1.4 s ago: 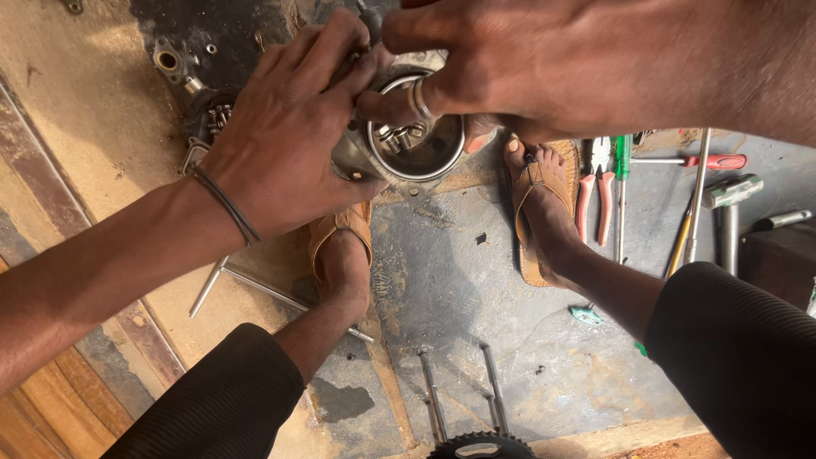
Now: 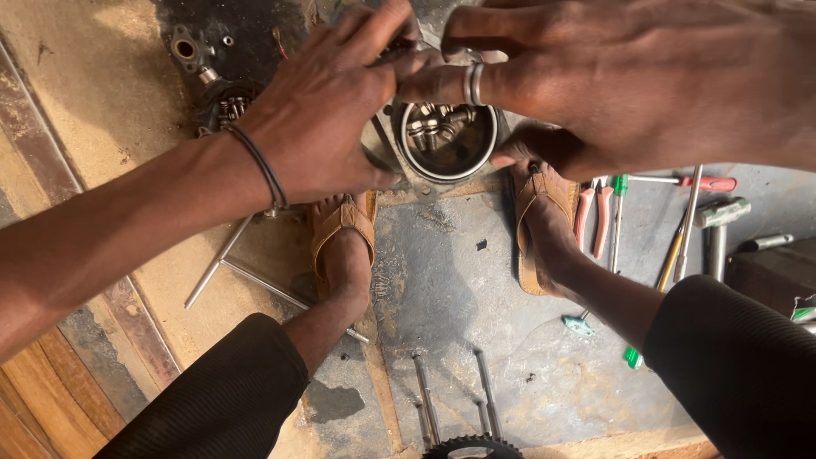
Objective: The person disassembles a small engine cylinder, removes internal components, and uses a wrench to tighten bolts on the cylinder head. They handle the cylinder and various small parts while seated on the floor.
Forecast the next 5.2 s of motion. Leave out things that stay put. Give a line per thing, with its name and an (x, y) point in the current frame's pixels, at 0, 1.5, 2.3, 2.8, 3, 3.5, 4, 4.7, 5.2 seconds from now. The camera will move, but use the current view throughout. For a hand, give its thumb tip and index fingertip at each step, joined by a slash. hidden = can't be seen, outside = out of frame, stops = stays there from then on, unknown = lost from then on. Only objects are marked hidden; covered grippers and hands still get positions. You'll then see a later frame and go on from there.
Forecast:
grey metal engine crankcase with round drum housing: (436, 125) (439, 119) (448, 125) (448, 150) (446, 171) (429, 160) (440, 145) (424, 115) (425, 115)
handful of short steel bolts: (436, 124) (467, 134) (476, 138) (473, 153) hidden hidden hidden hidden hidden
left hand: (398, 172)/(386, 89) (395, 140)/(423, 39) (395, 117)/(376, 96) (395, 167)/(383, 148) (428, 221)/(414, 187) (387, 228)/(450, 54) (400, 226)/(458, 89) (455, 185)/(408, 57) (446, 193)/(406, 68)
right hand: (559, 144)/(436, 99) (551, 162)/(448, 93) (531, 181)/(438, 98) (552, 156)/(503, 141) (555, 166)/(503, 166) (529, 123)/(465, 137) (561, 121)/(492, 143) (487, 134)/(474, 129) (453, 150)/(404, 134)

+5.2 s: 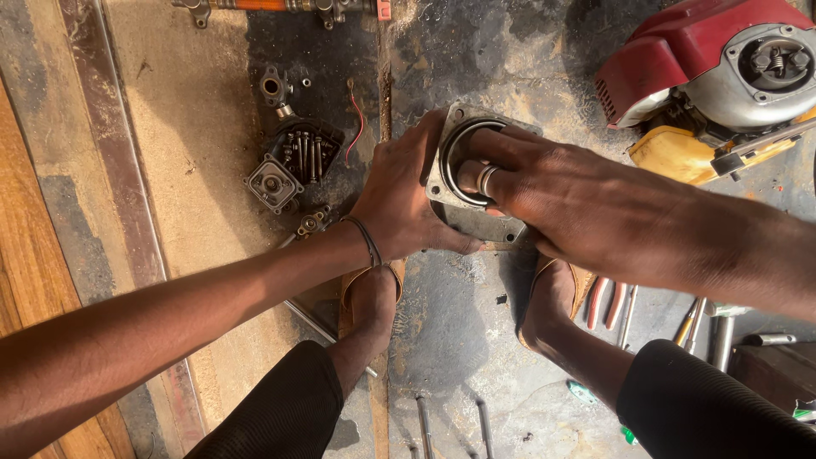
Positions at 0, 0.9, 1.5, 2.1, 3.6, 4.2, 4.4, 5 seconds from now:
grey metal engine crankcase with round drum housing: (474, 176) (471, 176) (476, 182) (484, 192) stops
handful of short steel bolts: hidden (541, 154) (513, 182) (484, 247) hidden hidden hidden hidden
left hand: (483, 249)/(465, 133) (495, 250)/(435, 115) (464, 113)/(521, 158) (487, 154)/(517, 199) (509, 101)/(488, 112) (515, 101)/(497, 103) (514, 100)/(493, 101) (511, 98)/(486, 108)
right hand: (504, 218)/(460, 196) (524, 130)/(505, 131) (519, 222)/(459, 144) (556, 284)/(494, 207) (557, 194)/(613, 188) (561, 185)/(574, 171) (554, 185)/(546, 164) (559, 189)/(556, 172)

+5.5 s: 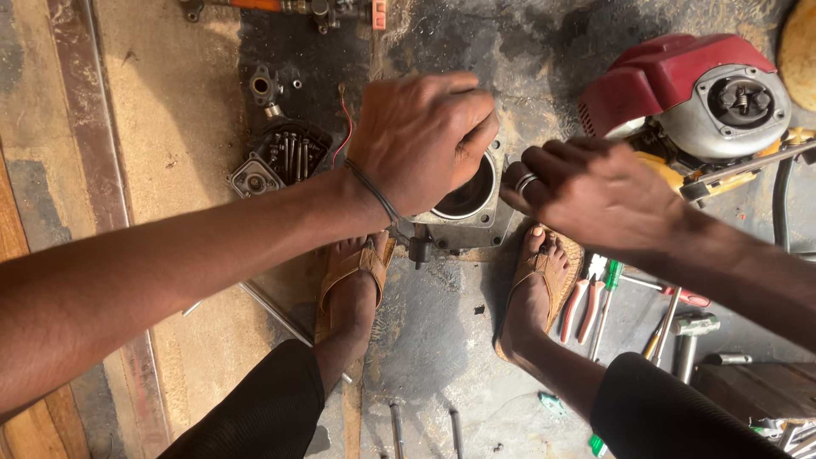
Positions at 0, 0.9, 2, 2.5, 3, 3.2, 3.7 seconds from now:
handful of short steel bolts: hidden hidden hidden hidden (466, 142) (477, 164) (481, 197)
left hand: (495, 113)/(467, 131) (494, 114)/(469, 126) (498, 113)/(475, 127) (499, 113)/(470, 132) (472, 58)/(497, 142) (486, 72)/(511, 166) (499, 94)/(524, 204)
right hand: (538, 196)/(515, 181) (555, 188)/(536, 169) (526, 205)/(529, 175) (514, 195)/(534, 196) (580, 143)/(574, 140) (548, 195)/(533, 148) (549, 205)/(530, 165)

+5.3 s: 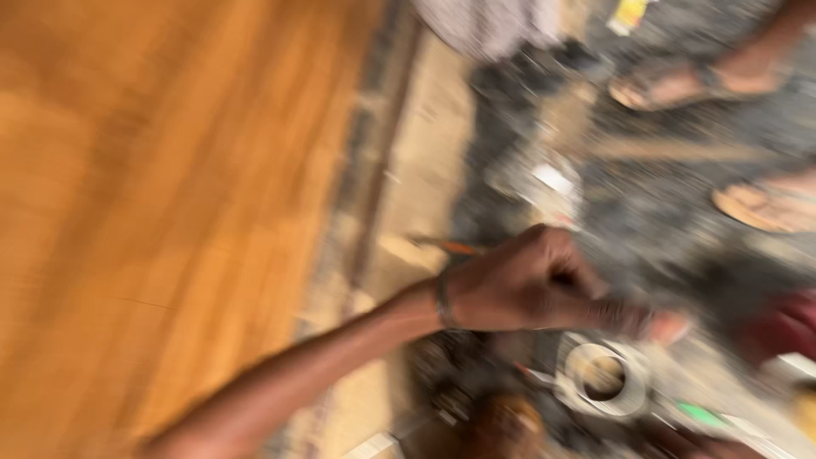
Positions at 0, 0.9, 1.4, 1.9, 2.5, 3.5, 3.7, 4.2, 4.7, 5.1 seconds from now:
left hand: (605, 328)/(520, 319) (645, 335)/(548, 355) (651, 346)/(551, 362) (652, 346)/(551, 370) (658, 351)/(556, 377) (663, 368)/(566, 389) (661, 373)/(564, 388) (642, 366)/(646, 429) (638, 348)/(650, 423) (626, 343)/(623, 449)

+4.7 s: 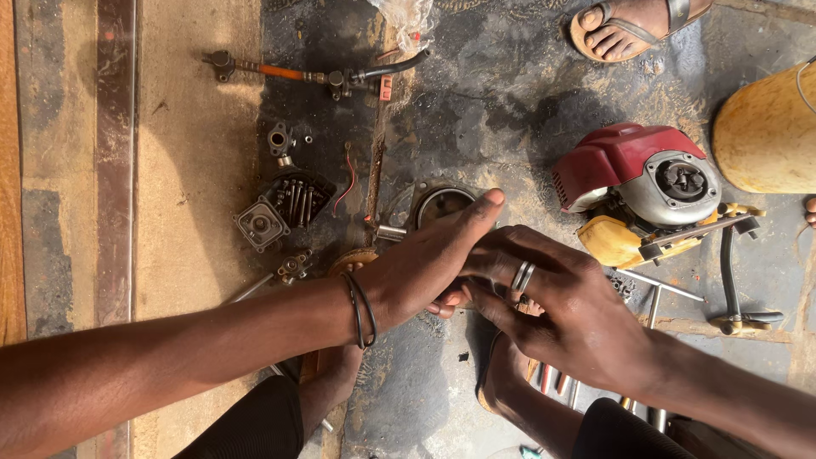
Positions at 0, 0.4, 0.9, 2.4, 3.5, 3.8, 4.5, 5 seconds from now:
left hand: (490, 196)/(488, 264) (480, 192)/(463, 291) (435, 139)/(440, 229) (465, 146)/(457, 235) (472, 147)/(465, 229) (474, 145)/(468, 227) (470, 148)/(458, 238) (469, 145)/(460, 235)
right hand: (479, 308)/(463, 271) (493, 313)/(458, 291) (504, 311)/(465, 292) (495, 268)/(468, 250) (488, 300)/(454, 260) (496, 306)/(467, 275) (494, 298)/(462, 264) (495, 299)/(477, 281)

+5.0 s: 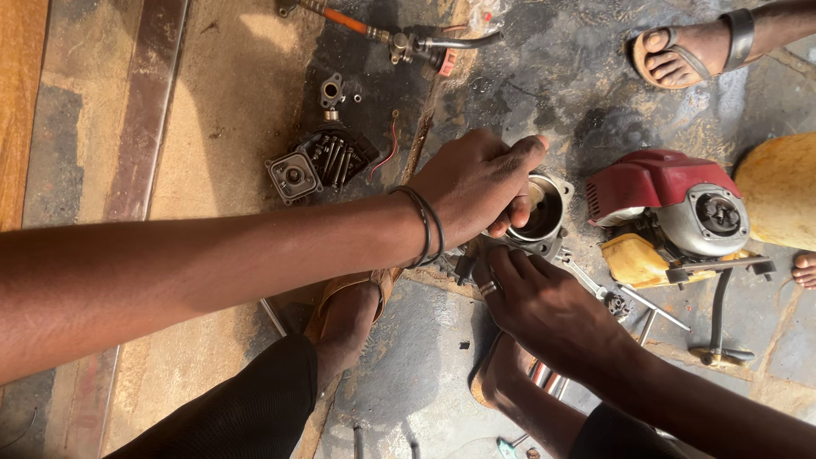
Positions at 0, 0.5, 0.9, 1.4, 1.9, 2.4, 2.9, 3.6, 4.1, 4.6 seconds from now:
grey metal engine crankcase with round drum housing: (529, 222) (529, 222) (529, 222) (529, 222) (529, 222) (529, 222) (529, 222) (529, 222) (529, 222) (500, 238)
left hand: (547, 137)/(513, 226) (538, 138)/(507, 224) (544, 145)/(507, 231) (535, 146)/(501, 226) (541, 153)/(506, 226) (527, 177)/(486, 226) (502, 211)/(462, 231) (507, 218)/(457, 234) (506, 218)/(464, 237) (483, 136)/(454, 189)
right hand: (513, 295)/(500, 274) (511, 291)/(486, 256) (499, 286)/(497, 274) (495, 289)/(483, 256) (489, 282)/(482, 259) (487, 294)/(481, 267) (560, 267)/(559, 231) (559, 260)/(545, 237) (548, 242)/(562, 227) (520, 263)/(499, 198)

